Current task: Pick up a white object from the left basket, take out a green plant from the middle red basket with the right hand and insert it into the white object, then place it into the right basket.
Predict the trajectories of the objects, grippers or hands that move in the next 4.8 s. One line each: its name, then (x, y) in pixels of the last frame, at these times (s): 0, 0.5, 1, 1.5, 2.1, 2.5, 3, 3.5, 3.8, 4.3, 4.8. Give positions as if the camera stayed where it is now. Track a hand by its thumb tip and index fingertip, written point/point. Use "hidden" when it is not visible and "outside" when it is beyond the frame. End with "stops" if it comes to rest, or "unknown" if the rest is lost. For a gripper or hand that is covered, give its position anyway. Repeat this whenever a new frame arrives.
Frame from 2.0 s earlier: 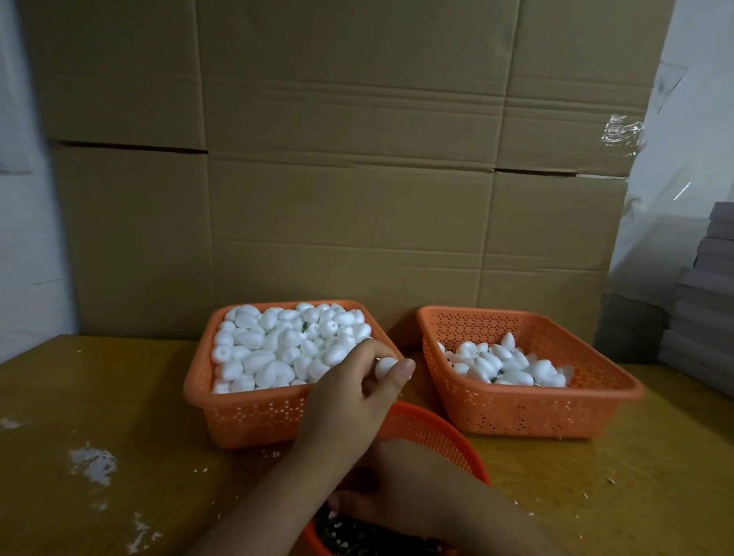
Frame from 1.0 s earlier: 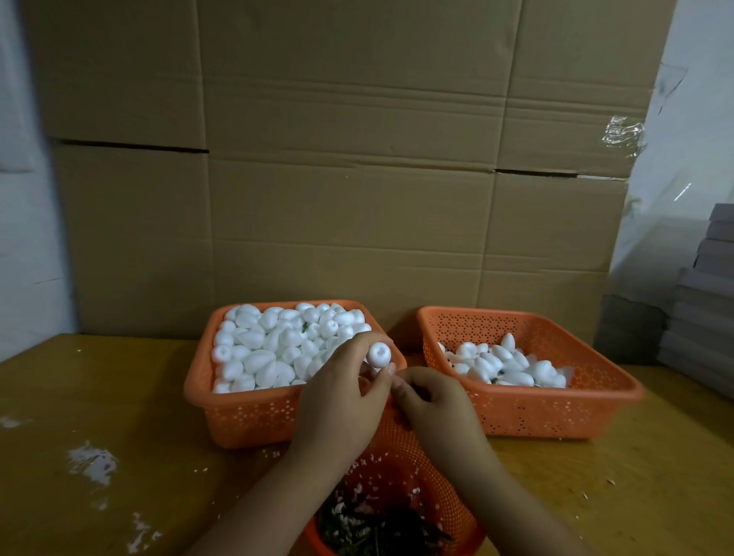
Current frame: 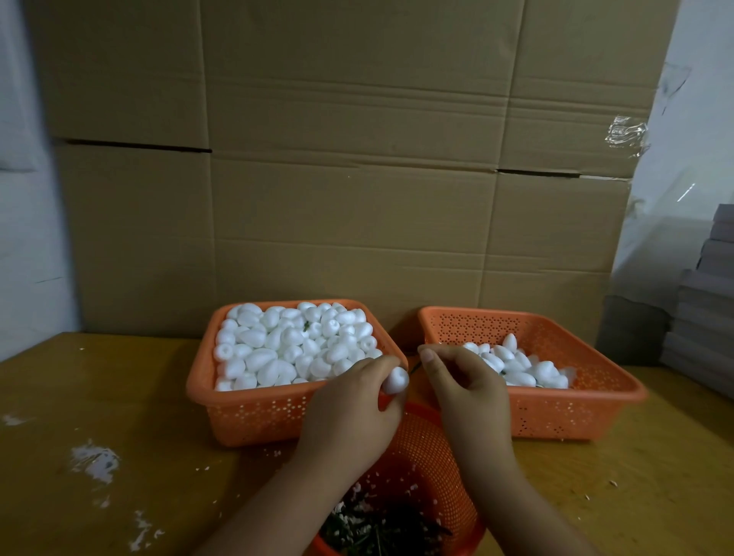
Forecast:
white foam bud: (395, 379) (394, 380) (394, 377) (391, 377) (391, 377) (390, 377) (393, 372) (478, 327) (491, 335) (499, 345) hidden
green plant stem: (414, 369) (409, 365) (407, 368) hidden hidden hidden hidden (496, 329) (501, 333) (508, 341) hidden
left hand: (408, 383)/(401, 378) (407, 383)/(407, 369) (407, 380)/(409, 365) (403, 382)/(409, 360) (404, 377)/(410, 365) (404, 379)/(408, 365) (408, 375)/(410, 352) (360, 355)/(359, 338) (336, 350)/(333, 343) (339, 353)/(329, 377) (332, 365)/(337, 353)
right hand: (425, 352)/(416, 351) (423, 353)/(412, 356) (419, 358)/(409, 361) (405, 363)/(395, 370) (406, 365)/(398, 370) (405, 365)/(399, 372) (409, 362)/(400, 368) (505, 324)/(493, 324) (515, 329)/(506, 329) (513, 337)/(508, 336) (500, 345)/(498, 327)

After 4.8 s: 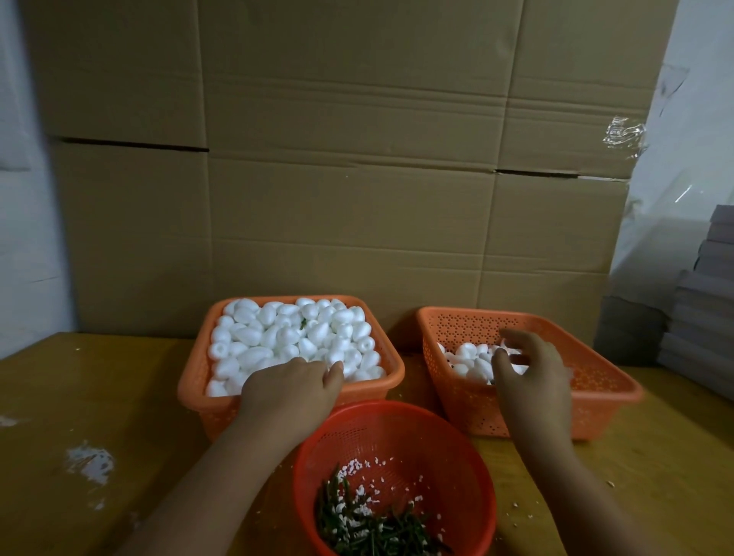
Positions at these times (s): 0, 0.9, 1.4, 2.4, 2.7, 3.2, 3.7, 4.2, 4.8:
white foam bud: hidden hidden (321, 365) (389, 392) (389, 378) (392, 368) (382, 356) (385, 373) (392, 387)
left hand: (330, 366)/(335, 354) (319, 393)/(340, 352) (335, 349)/(328, 353) (424, 385)/(410, 395) (418, 390)/(404, 382) (415, 367)/(391, 399) (389, 353)/(386, 344) (390, 380)/(397, 377) (408, 363)/(405, 374)
right hand: (499, 346)/(496, 328) (359, 516)/(349, 486) (356, 510)/(348, 491) (370, 453)/(359, 441) (371, 452)/(362, 439) (372, 454)/(366, 450) (372, 455)/(366, 459) (373, 458)/(370, 459) (371, 458)/(362, 459)

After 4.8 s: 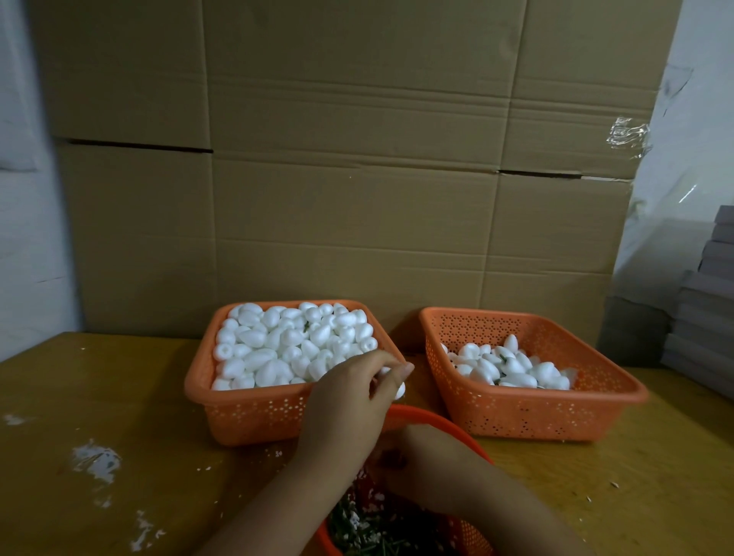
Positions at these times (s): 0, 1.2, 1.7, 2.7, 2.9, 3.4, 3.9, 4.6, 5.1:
white foam bud: (396, 386) (391, 367) (390, 364) (398, 360) (396, 360) (398, 362) stops
green plant stem: hidden (406, 365) (405, 366) (422, 355) (417, 356) (418, 359) (416, 358) (415, 360) (389, 362)
left hand: (412, 363)/(409, 374) (385, 353)/(396, 349) (383, 347)/(398, 346) (413, 371)/(406, 345) (410, 365)/(410, 347) (417, 374)/(408, 345) (411, 369)/(408, 350) (418, 373)/(412, 358) (415, 368)/(404, 352)
right hand: (375, 458)/(366, 459) (412, 366)/(403, 364) (407, 366)/(402, 365) (428, 349)/(426, 383) (423, 352)/(416, 374) (421, 352)/(421, 380) (419, 352)/(417, 375) (422, 349)/(424, 385) (420, 354)/(406, 347)

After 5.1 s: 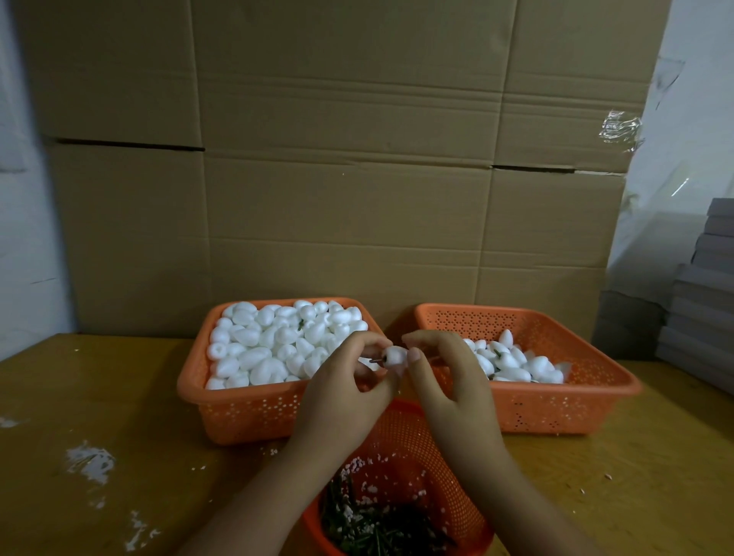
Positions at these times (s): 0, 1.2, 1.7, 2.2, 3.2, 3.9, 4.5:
white foam bud: (395, 358) (364, 344) (451, 319) hidden hidden hidden hidden
green plant stem: (382, 359) (381, 357) (465, 328) hidden hidden hidden hidden
left hand: (408, 364)/(397, 348) (374, 336)/(374, 342) (370, 323)/(377, 328) (336, 352)/(324, 379) (339, 357)/(318, 388) (338, 357)/(325, 377) (327, 364)/(324, 371)
right hand: (413, 350)/(398, 343) (382, 361)/(382, 342) (447, 325)/(452, 311) (409, 364)/(397, 349) (356, 499)/(341, 480) (346, 501)/(335, 483) (346, 499)/(333, 482)

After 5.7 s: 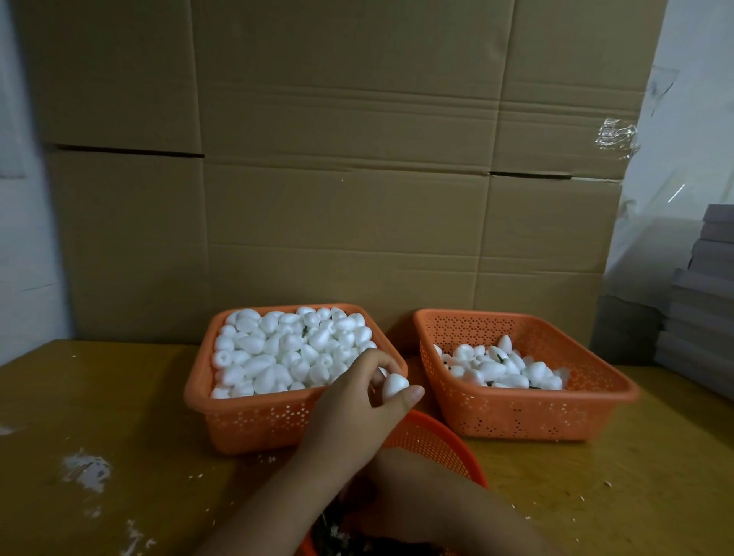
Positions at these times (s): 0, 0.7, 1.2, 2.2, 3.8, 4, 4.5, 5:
white foam bud: (395, 387) (395, 388) (385, 386) (388, 385) (380, 382) (384, 383) (392, 384) (394, 385)
left hand: (423, 394)/(403, 378) (412, 402)/(418, 381) (377, 398)/(406, 395) (414, 372)/(406, 396) (397, 387)/(407, 371) (398, 390)/(427, 362) (420, 392)/(409, 360) (421, 386)/(412, 371)
right hand: (340, 496)/(325, 463) (343, 494)/(326, 461) (344, 501)/(332, 472) (339, 484)/(323, 453) (336, 500)/(319, 461) (331, 458)/(333, 445) (335, 491)/(324, 464) (339, 491)/(326, 457)

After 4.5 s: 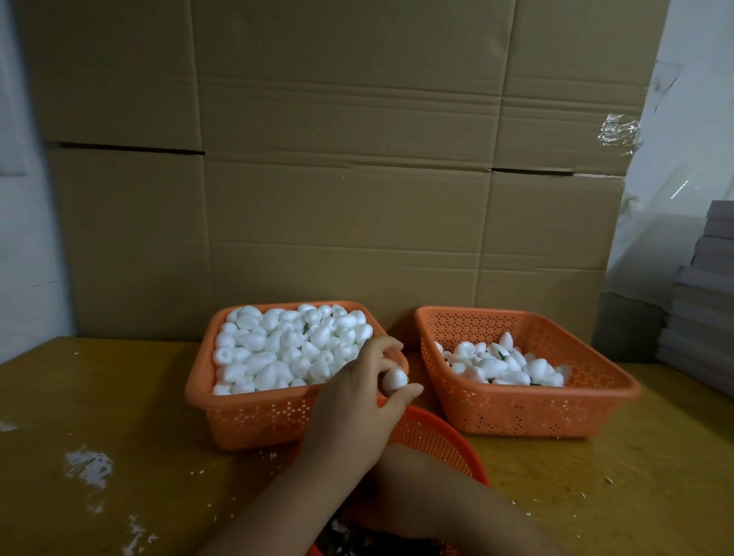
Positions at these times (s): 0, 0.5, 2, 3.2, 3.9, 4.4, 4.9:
white foam bud: (393, 381) (395, 381) (381, 369) (386, 379) (372, 378) stops
left hand: (422, 389)/(410, 357) (422, 383)/(413, 367) (365, 359)/(385, 370) (392, 349)/(389, 355) (364, 332)/(391, 358) (362, 337)/(385, 366) (363, 338)/(385, 363)
right hand: (336, 487)/(325, 460) (340, 487)/(328, 453) (349, 472)/(340, 467) (400, 358)/(391, 370) (398, 361)/(393, 363) (381, 372)/(378, 377) (387, 360)/(383, 373)

